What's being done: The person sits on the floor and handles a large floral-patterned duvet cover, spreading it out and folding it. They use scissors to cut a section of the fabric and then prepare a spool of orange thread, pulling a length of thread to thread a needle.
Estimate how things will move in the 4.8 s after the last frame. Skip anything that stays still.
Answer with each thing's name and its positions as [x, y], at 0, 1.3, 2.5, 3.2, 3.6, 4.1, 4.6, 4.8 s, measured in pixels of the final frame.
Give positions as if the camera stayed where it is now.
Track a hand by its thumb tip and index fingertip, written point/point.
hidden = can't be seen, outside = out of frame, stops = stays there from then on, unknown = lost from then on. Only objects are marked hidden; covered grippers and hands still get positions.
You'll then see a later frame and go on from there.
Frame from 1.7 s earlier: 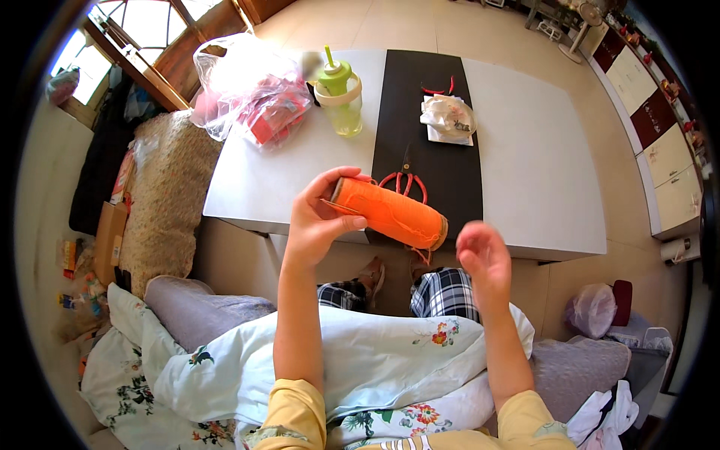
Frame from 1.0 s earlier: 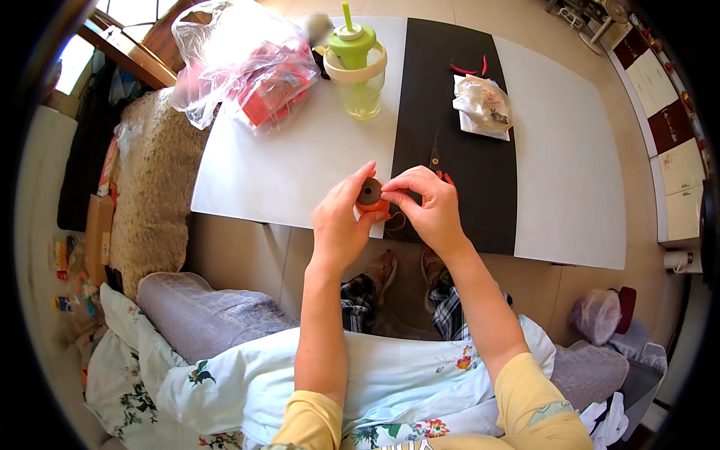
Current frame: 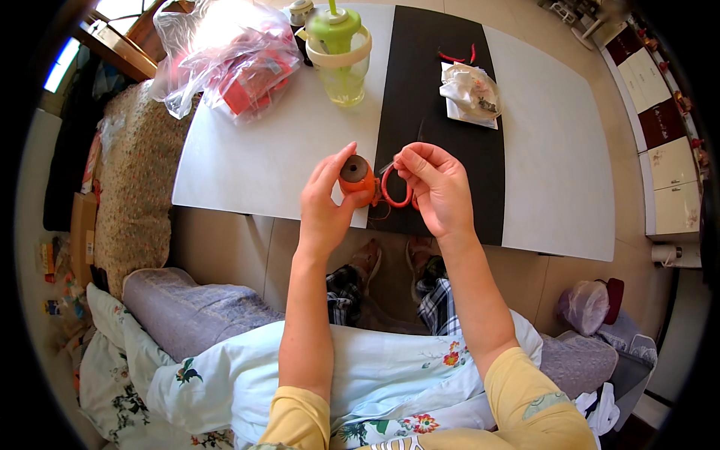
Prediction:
sewing needle: [389, 166] [371, 166] [333, 186] [400, 157] [456, 133] [426, 140] [414, 146] [417, 142]
left hand: [359, 192]/[353, 144] [333, 179]/[340, 159] [297, 176]/[303, 172] [363, 187]/[362, 184] [290, 187]/[290, 178] [288, 180]/[279, 168] [294, 175]/[287, 162] [313, 187]/[312, 177]
right hand: [410, 152]/[405, 149] [380, 173]/[382, 164] [388, 164]/[386, 153] [408, 153]/[404, 149] [476, 131]/[469, 129] [428, 140]/[425, 137] [418, 144]/[417, 140] [419, 142]/[418, 138]

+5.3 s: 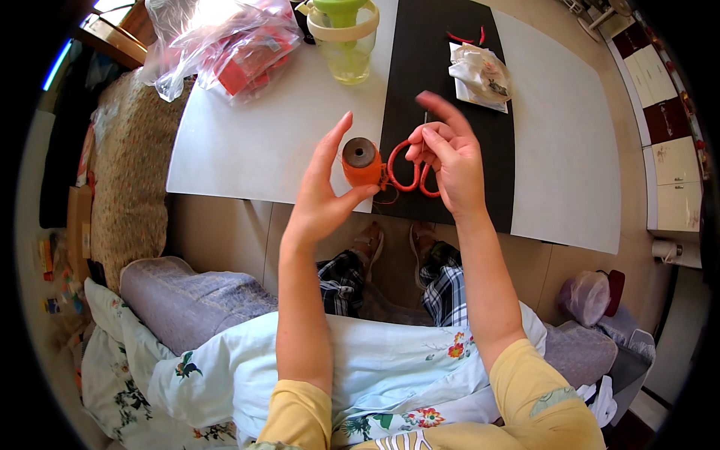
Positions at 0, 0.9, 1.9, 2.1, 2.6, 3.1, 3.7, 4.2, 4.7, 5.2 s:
orange thread spool: [361, 163] [297, 144] [263, 161] [265, 179] [269, 173] [363, 157] stops
sewing needle: [425, 126] hidden hidden hidden [489, 119] [462, 116] [451, 126] [425, 135] [415, 132] [424, 120]
left hand: [371, 174]/[353, 118] [248, 147]/[247, 134] [214, 165]/[217, 149] [222, 168]/[221, 140] [237, 163]/[227, 136] [386, 172]/[366, 131] [386, 165]/[369, 132] [363, 161]/[367, 159] [358, 161]/[361, 162] [292, 163]/[294, 156]
right hand: [427, 130]/[414, 116] [365, 200]/[369, 195] [494, 111]/[481, 109] [520, 114]/[510, 110] [491, 116]/[485, 119] [459, 121]/[448, 124] [460, 135]/[447, 143] [428, 149]/[418, 158] [412, 148]/[402, 153] [420, 127]/[411, 132]

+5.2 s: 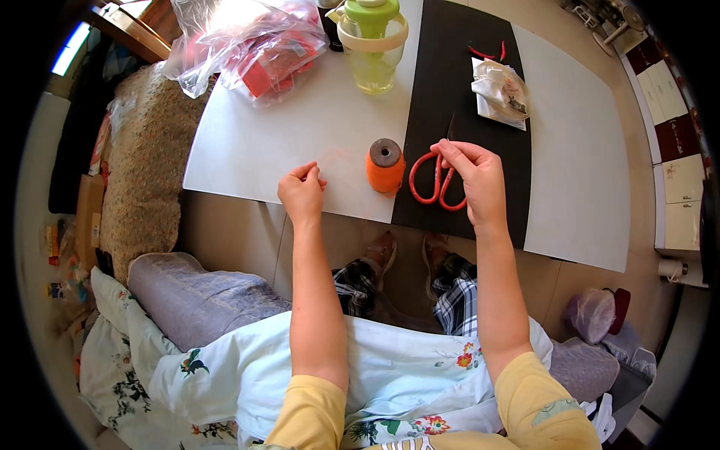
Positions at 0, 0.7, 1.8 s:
orange thread spool: [385, 166] [385, 166] [462, 136]
left hand: [313, 169]/[316, 162] [292, 193]/[287, 160] [304, 166]/[301, 156]
right hand: [443, 143]/[434, 147] [439, 145]/[434, 144] [479, 128]/[481, 125]

